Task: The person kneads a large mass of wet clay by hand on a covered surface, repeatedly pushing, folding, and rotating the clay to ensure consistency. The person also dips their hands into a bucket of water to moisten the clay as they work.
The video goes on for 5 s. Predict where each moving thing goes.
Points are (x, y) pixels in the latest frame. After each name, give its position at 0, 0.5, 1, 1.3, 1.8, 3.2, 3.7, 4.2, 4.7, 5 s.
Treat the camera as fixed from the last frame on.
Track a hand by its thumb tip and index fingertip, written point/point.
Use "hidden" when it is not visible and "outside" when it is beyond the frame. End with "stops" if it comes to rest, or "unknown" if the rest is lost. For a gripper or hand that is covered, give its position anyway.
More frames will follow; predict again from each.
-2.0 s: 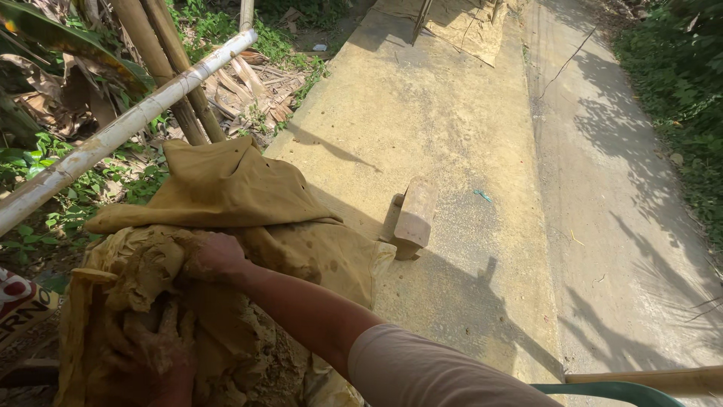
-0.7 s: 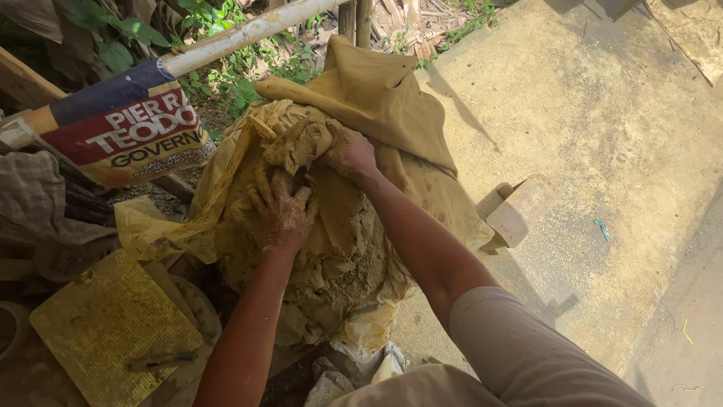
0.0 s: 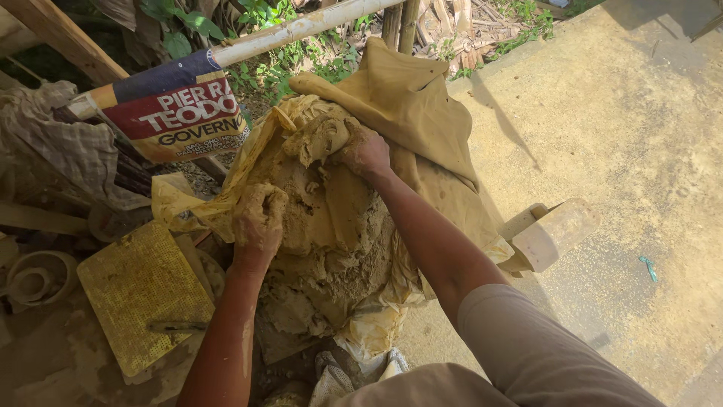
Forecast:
lump of wet brown clay: (316, 170) (316, 163) (311, 169) (312, 170) (316, 168) (325, 227) (302, 253) (312, 204) (320, 209) (315, 204)
left hand: (276, 207)/(278, 195) (318, 197)/(303, 176) (310, 232)/(299, 223) (304, 210)/(301, 211) (287, 323)/(284, 328) (283, 187)/(281, 165) (294, 307)/(304, 243) (298, 210)/(287, 194) (306, 218)/(289, 181) (322, 266)/(326, 263)
right hand: (329, 160)/(343, 123) (334, 154)/(345, 129) (330, 157)/(340, 125) (330, 153)/(344, 125) (338, 145)/(350, 124) (346, 273)/(348, 227) (303, 321)/(338, 240) (322, 207)/(333, 167) (339, 206)/(347, 177) (346, 206)/(355, 175)

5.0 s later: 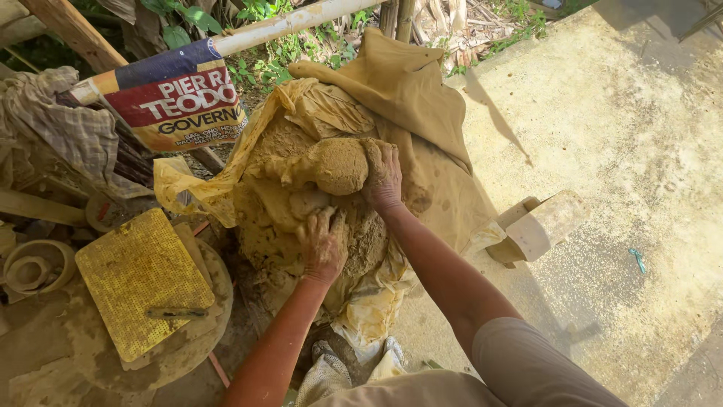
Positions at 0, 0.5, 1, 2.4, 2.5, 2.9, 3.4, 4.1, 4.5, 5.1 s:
lump of wet brown clay: (325, 172) (323, 173) (328, 175) (352, 164) (351, 180) (348, 219) (356, 185) (345, 173) (344, 168) (337, 172)
left hand: (331, 234)/(334, 233) (342, 239)/(336, 219) (259, 126)/(242, 69) (323, 152)/(333, 128) (334, 204)/(334, 164) (352, 260)/(354, 200) (344, 188)/(338, 173) (350, 207)/(347, 205) (351, 205)/(352, 202) (360, 229)/(357, 206)
right hand: (354, 172)/(363, 140) (353, 168)/(363, 138) (366, 182)/(369, 142) (359, 167)/(376, 134) (362, 214)/(384, 163) (371, 262)/(388, 236) (363, 186)/(380, 161) (374, 173)/(388, 152) stops

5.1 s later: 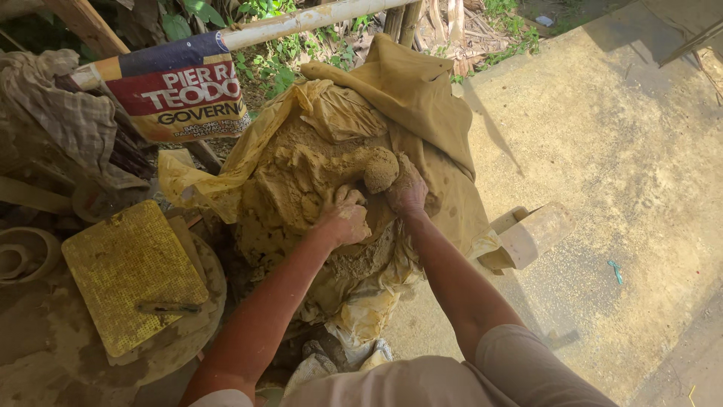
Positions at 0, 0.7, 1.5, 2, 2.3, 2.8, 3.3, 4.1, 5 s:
lump of wet brown clay: (345, 175) (338, 181) (344, 186) (340, 172) (341, 183) (343, 184) (351, 199) (344, 262) (329, 186)
left hand: (366, 233)/(362, 210) (370, 217)/(359, 211) (257, 398)/(252, 387) (238, 359)/(217, 354) (249, 143)/(228, 125) (314, 166)/(289, 162) (332, 227)/(287, 194) (330, 275)/(304, 258) (337, 208)/(297, 145)
right hand: (382, 173)/(396, 155) (377, 176)/(393, 155) (374, 174)/(394, 160) (375, 165)/(391, 149) (373, 174)/(391, 151) (375, 173)/(391, 150) (380, 189)/(393, 164) (432, 243)/(419, 228) (332, 178)/(341, 127)

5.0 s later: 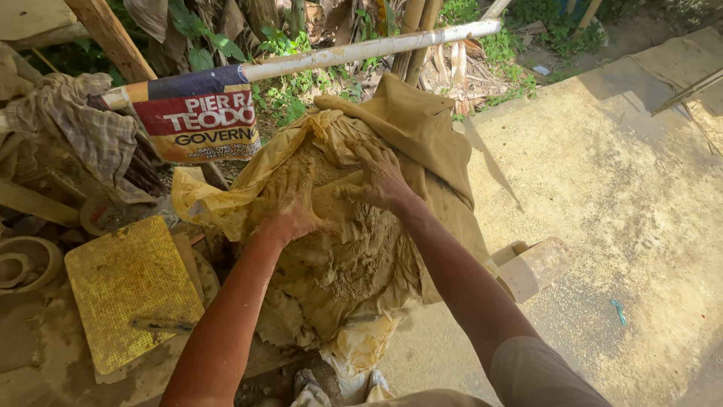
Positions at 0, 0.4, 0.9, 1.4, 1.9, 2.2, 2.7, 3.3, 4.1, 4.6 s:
lump of wet brown clay: (333, 206) (339, 235) (333, 182) (350, 237) (350, 215) (344, 190) (350, 234) (354, 228) (364, 243) (357, 220)
left hand: (340, 228)/(304, 165) (342, 271)/(326, 222) (320, 207)/(298, 178) (331, 284)/(315, 223) (350, 248)/(323, 201) (325, 204)/(309, 189) (337, 269)/(336, 209) (342, 252)/(341, 207) (362, 277)/(367, 228) (353, 232)/(357, 210)
right hand: (337, 198)/(348, 149) (348, 269)/(363, 212) (351, 169)/(358, 143) (388, 286)/(382, 249) (362, 237)/(379, 184) (362, 185)/(372, 156) (384, 270)/(390, 229) (360, 238)/(377, 190) (389, 296)/(394, 251) (369, 247)/(388, 197)

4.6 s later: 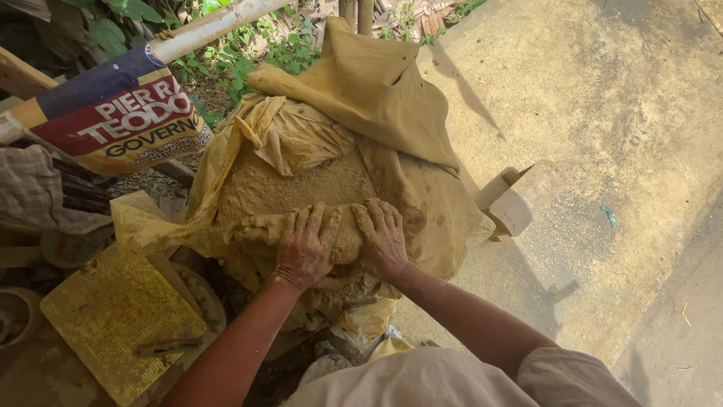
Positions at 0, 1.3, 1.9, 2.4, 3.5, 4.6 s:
lump of wet brown clay: (328, 233) (330, 235) (319, 228) (316, 228) (320, 210) (278, 245)
left hand: (328, 242)/(326, 219) (334, 238)/(345, 212) (345, 248)/(341, 204) (270, 203)/(245, 170) (276, 204)/(258, 207) (281, 285)/(215, 236)
right hand: (346, 263)/(355, 205) (348, 266)/(364, 209) (352, 237)/(372, 204) (353, 225)/(367, 196) (350, 212)/(364, 177) (281, 212)/(274, 154)

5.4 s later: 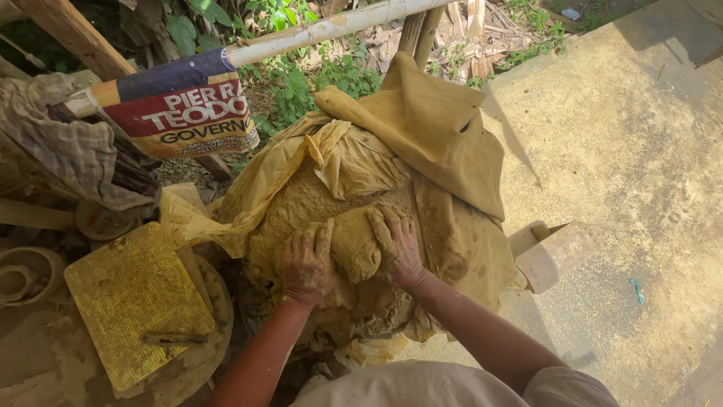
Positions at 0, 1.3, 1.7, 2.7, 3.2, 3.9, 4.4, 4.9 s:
lump of wet brown clay: (350, 245) (340, 264) (350, 270) (358, 207) (365, 261) (358, 240) (366, 207) (354, 239)
left hand: (322, 253)/(321, 229) (299, 344)/(307, 336) (256, 272)/(213, 218) (344, 221)/(337, 182) (351, 288)/(359, 256) (345, 242)/(356, 221) (343, 198)/(338, 188) (318, 233)/(319, 209)
right hand: (361, 256)/(370, 212) (390, 308)/(378, 272) (391, 317)/(385, 275) (370, 205)/(379, 173) (397, 303)/(402, 265) (380, 257)/(387, 212) (380, 212)/(396, 191) (381, 263)/(403, 229)

